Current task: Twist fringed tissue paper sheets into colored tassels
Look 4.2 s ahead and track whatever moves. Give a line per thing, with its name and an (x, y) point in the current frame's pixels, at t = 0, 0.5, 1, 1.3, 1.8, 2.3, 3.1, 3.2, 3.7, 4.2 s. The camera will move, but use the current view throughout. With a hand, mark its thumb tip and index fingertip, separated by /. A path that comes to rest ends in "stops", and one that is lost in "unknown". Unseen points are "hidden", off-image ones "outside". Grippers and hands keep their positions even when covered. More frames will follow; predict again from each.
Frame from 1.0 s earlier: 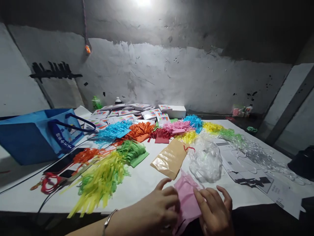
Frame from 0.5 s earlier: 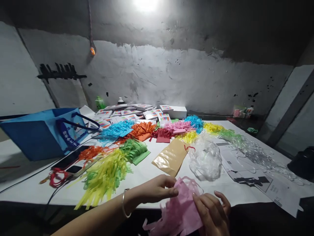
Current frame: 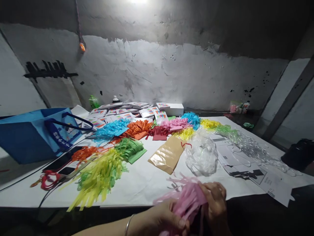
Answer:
pink fringed tissue paper sheet: (189, 202) (171, 190) (158, 190) (157, 190) (157, 190) (158, 188) (156, 192) stops
left hand: (186, 225)/(191, 222) (144, 178)/(147, 173) (150, 205)/(154, 204) (149, 200)/(153, 204) (148, 193)/(150, 196) (150, 180)/(148, 187) (154, 192)/(153, 194) (152, 196)/(152, 196) (149, 189)/(147, 192) (154, 190)/(153, 190)
right hand: (207, 197)/(201, 185) (185, 198)/(174, 191) (167, 202)/(161, 194) (164, 206)/(163, 197) (164, 188)/(163, 198) (166, 178)/(165, 180) (161, 189)/(157, 190) (162, 191)/(159, 192) (167, 182)/(167, 186) (158, 188)/(156, 191)

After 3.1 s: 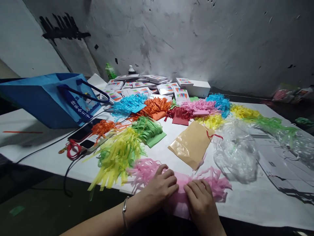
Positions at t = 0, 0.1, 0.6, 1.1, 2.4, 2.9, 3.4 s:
left hand: (177, 187)/(176, 189) (175, 191)/(175, 191) (171, 181)/(169, 184) (177, 184)/(176, 185) (177, 189)/(175, 189) (174, 181)/(174, 182) (181, 184)/(179, 186)
right hand: (189, 192)/(182, 188) (191, 194)/(184, 190) (192, 179)/(192, 183) (184, 188)/(181, 189) (186, 188)/(182, 192) (193, 185)/(189, 188) (187, 185)/(181, 187)

